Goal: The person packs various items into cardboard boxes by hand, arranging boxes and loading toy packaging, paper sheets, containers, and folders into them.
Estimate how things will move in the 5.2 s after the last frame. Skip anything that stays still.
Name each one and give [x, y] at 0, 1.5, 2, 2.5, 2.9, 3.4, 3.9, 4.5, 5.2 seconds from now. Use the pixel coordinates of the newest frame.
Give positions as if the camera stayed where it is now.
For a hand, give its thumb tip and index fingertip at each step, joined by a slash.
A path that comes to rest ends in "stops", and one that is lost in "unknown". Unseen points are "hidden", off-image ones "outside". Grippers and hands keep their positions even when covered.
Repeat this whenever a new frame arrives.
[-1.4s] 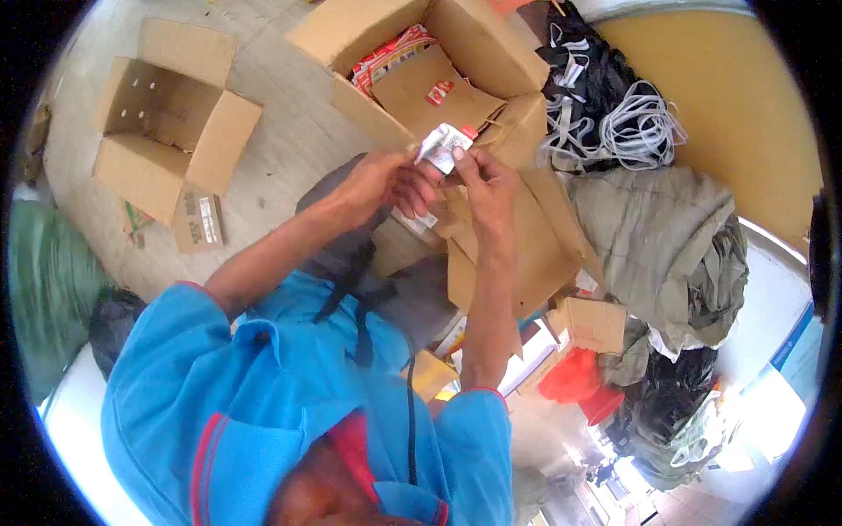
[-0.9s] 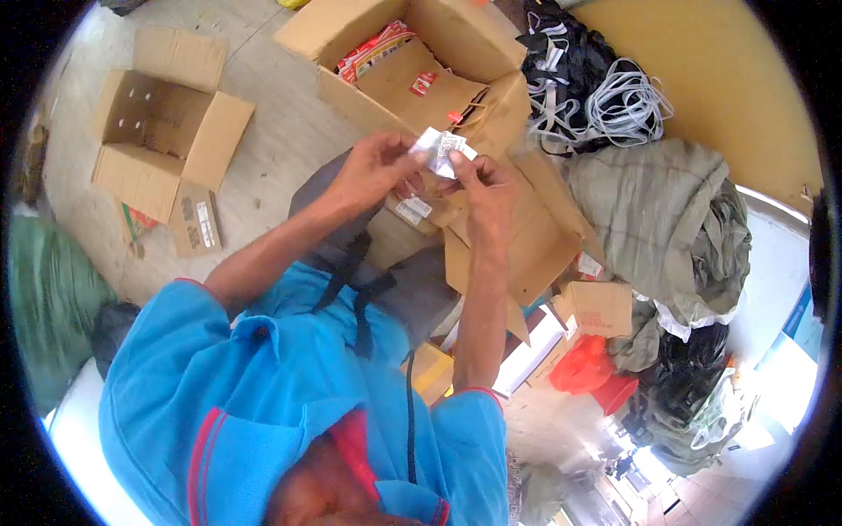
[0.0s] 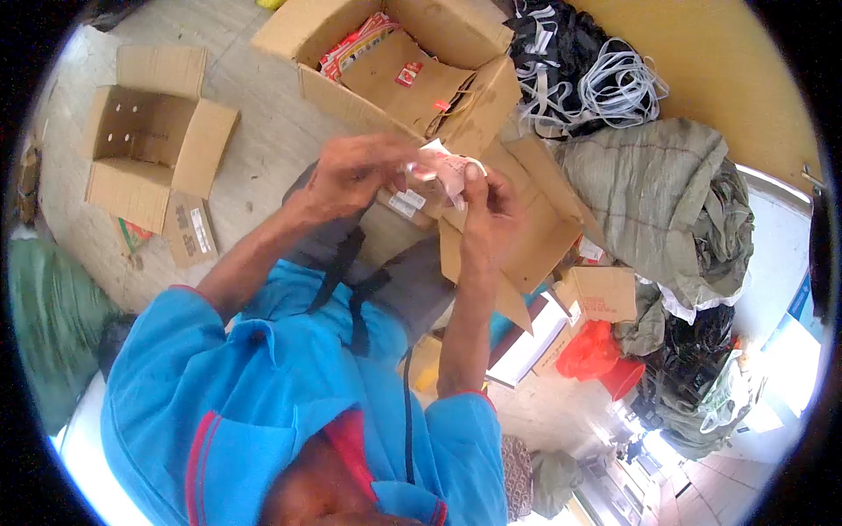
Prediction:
small white printed paper packet: [447, 171] [393, 60] stops
maroon and white shoebox lid: [529, 339] [529, 339] [529, 339] [533, 349] [573, 365] [472, 112] [373, 86] [377, 100] [400, 253]
left hand: [392, 166]/[418, 151] [399, 139]/[402, 125] [398, 132]/[411, 115] [373, 90]/[387, 76] [366, 171]/[373, 154] [355, 82]/[360, 37] [284, 94]/[284, 72] [287, 103]/[277, 64] [305, 201]/[316, 159]
right hand: [470, 171]/[470, 170] [441, 214]/[444, 213] [442, 365]/[436, 361] [498, 361]/[492, 355] [509, 383]/[525, 386] [531, 221]/[537, 201] [446, 139]/[455, 141] [435, 162]/[448, 148] [506, 256]/[493, 242]

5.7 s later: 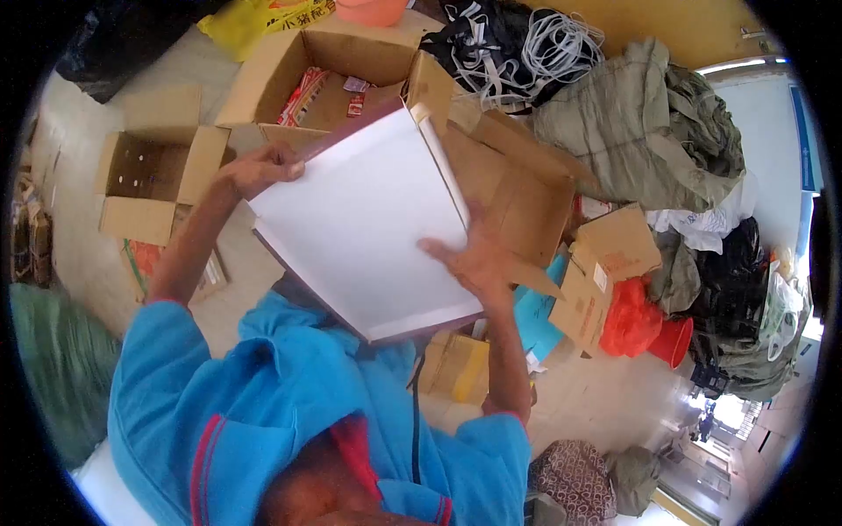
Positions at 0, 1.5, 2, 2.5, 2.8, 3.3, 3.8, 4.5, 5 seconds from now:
maroon and white shoebox lid: [368, 226] [522, 234] [508, 265] [475, 310] [487, 311] [482, 236] [406, 269] [421, 242] [414, 235]
left hand: [302, 173]/[292, 177] [429, 206]/[418, 190] [429, 207]/[417, 214] [417, 232]/[418, 217] [437, 250]/[429, 229] [431, 159]/[439, 138] [333, 197]/[347, 188] [344, 262]/[345, 244] [366, 232]/[346, 187]
right hand: [435, 233]/[471, 202] [553, 292]/[559, 284] [548, 321]/[540, 309] [514, 341]/[510, 331] [518, 343]/[514, 330] [535, 298]/[560, 285] [456, 307]/[457, 286] [416, 305]/[430, 291] [434, 282]/[466, 279]

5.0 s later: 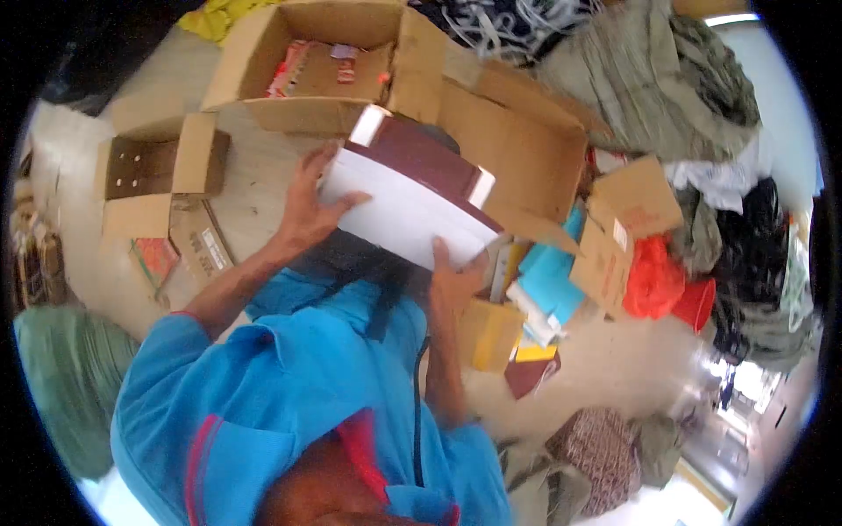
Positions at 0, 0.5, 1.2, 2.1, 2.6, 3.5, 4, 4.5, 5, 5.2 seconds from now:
maroon and white shoebox lid: [410, 191] [407, 152] [343, 76] [344, 94] [349, 103] [311, 55] stops
wide shallow brown cardboard box: [513, 151] [513, 151] [513, 151] [513, 151] [513, 151] [513, 151] [513, 151] [513, 151] [528, 145] [555, 127]
small flattened carton with yellow tape: [487, 334] [487, 334] [487, 334] [487, 334] [485, 334] [481, 333] [452, 330] stops
left hand: [359, 192]/[332, 147] [346, 164]/[324, 139] [307, 83]/[290, 77] [309, 115]/[301, 103] [323, 120]/[317, 106] [298, 93]/[290, 82] [318, 108]/[323, 94] [311, 102]/[313, 87] [320, 94]/[320, 80] [321, 88]/[317, 77]
right hand: [440, 242]/[475, 237] [443, 195]/[474, 180] [359, 76]/[375, 78] [350, 114]/[368, 92] [356, 118]/[373, 98] [492, 327]/[490, 330] [470, 329]/[480, 332] [522, 272]/[503, 260] [543, 202]/[553, 195] [616, 213]/[619, 206]

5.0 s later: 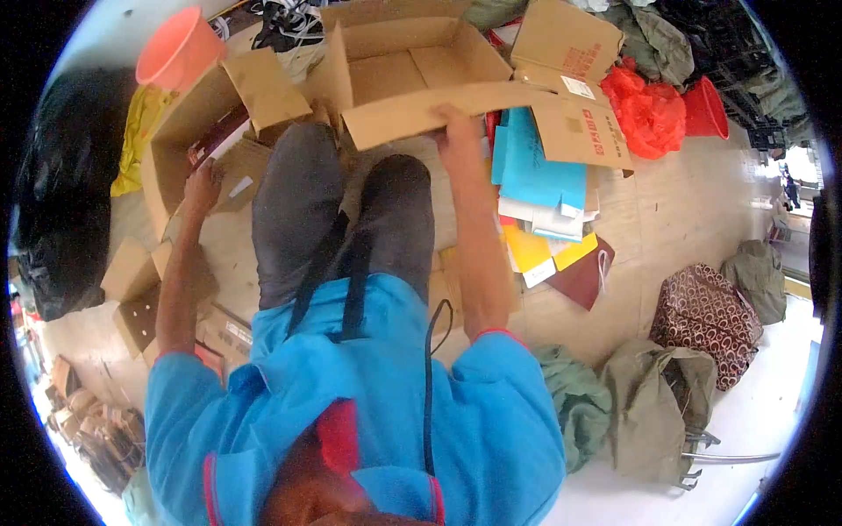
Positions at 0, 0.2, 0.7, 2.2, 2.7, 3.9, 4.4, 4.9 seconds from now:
flattened turquoise shoebox: [539, 174] [539, 174] [539, 174] [533, 168] [544, 174] [490, 227] [497, 231] [473, 202]
wide shallow brown cardboard box: [414, 72] [405, 39] [380, 15] [347, 69] stops
left hand: [219, 168]/[213, 159] [217, 164]/[210, 158] [196, 174]/[193, 174] [224, 169]/[227, 164] [339, 153]/[339, 148] [458, 188]/[435, 176] [466, 187]/[446, 175] [469, 207]/[456, 193]
right hand: [437, 106]/[448, 93] [480, 54]/[483, 46] [457, 19]/[461, 6] [513, 223]/[508, 231] [550, 208]/[537, 199] [500, 297]/[496, 292] [555, 307]/[541, 294] [502, 266]/[493, 235]

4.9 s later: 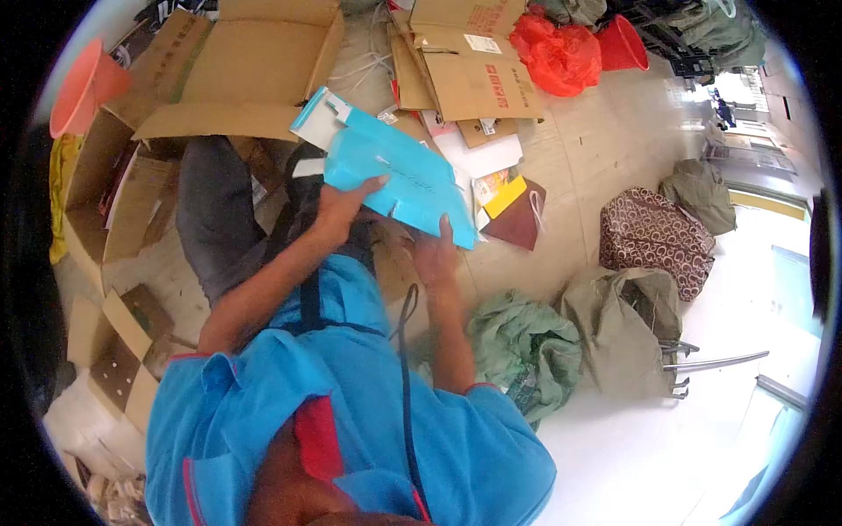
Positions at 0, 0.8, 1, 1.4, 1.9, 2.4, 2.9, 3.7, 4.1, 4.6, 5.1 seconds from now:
flattened turquoise shoebox: [388, 171] [381, 177] [382, 177] [374, 171] [376, 172] [360, 173] [356, 173] [352, 164] [347, 164] [350, 160] [347, 154]
left hand: [384, 176]/[370, 166] [354, 199]/[349, 191] [355, 204]/[349, 200] [360, 253]/[372, 216] [346, 204]/[347, 192] [326, 195]/[325, 191] [331, 184]/[332, 187] [341, 194]/[346, 180] [339, 209]/[349, 178] [328, 201]/[335, 184] [325, 195]/[335, 168]
right hand: [429, 226]/[414, 199] [411, 227]/[400, 220] [411, 233]/[406, 227] [418, 236]/[412, 234] [416, 232]/[412, 224] [381, 201]/[396, 194] [369, 223]/[382, 183] [392, 230]/[385, 194] [396, 212]/[385, 185] [391, 206]/[377, 182] [420, 193]/[403, 184]

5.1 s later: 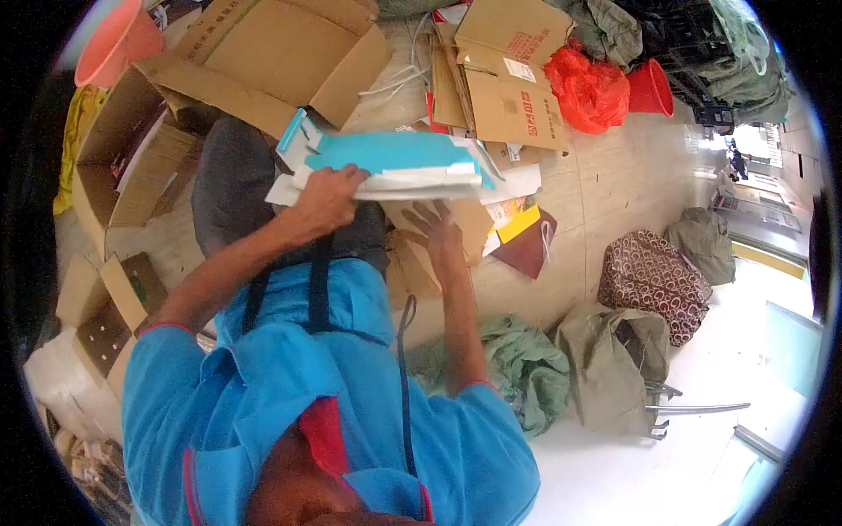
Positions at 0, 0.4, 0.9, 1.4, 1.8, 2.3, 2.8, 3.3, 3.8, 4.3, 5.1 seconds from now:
flattened turquoise shoebox: [382, 162] [381, 179] [347, 168] [321, 161] [315, 166] [317, 165] [319, 149] [316, 171] [244, 176] [104, 150] [131, 139]
left hand: [354, 200]/[368, 175] [361, 241]/[401, 208] [343, 259]/[368, 241] [358, 258]/[368, 243] [318, 263]/[326, 246] [309, 248]/[318, 218] [316, 213]/[323, 171] [253, 197]/[245, 168] [209, 183]/[201, 173] [70, 182]/[80, 184] [116, 174]/[104, 184]
right hand: [448, 213]/[430, 200] [445, 217]/[448, 205] [370, 222]/[400, 185] [330, 242]/[347, 186] [346, 260]/[345, 190] [365, 236]/[350, 185] [358, 212]/[350, 176] [379, 190]/[406, 119] [292, 165]/[323, 126] [136, 99]/[160, 68] [161, 152]/[167, 134]

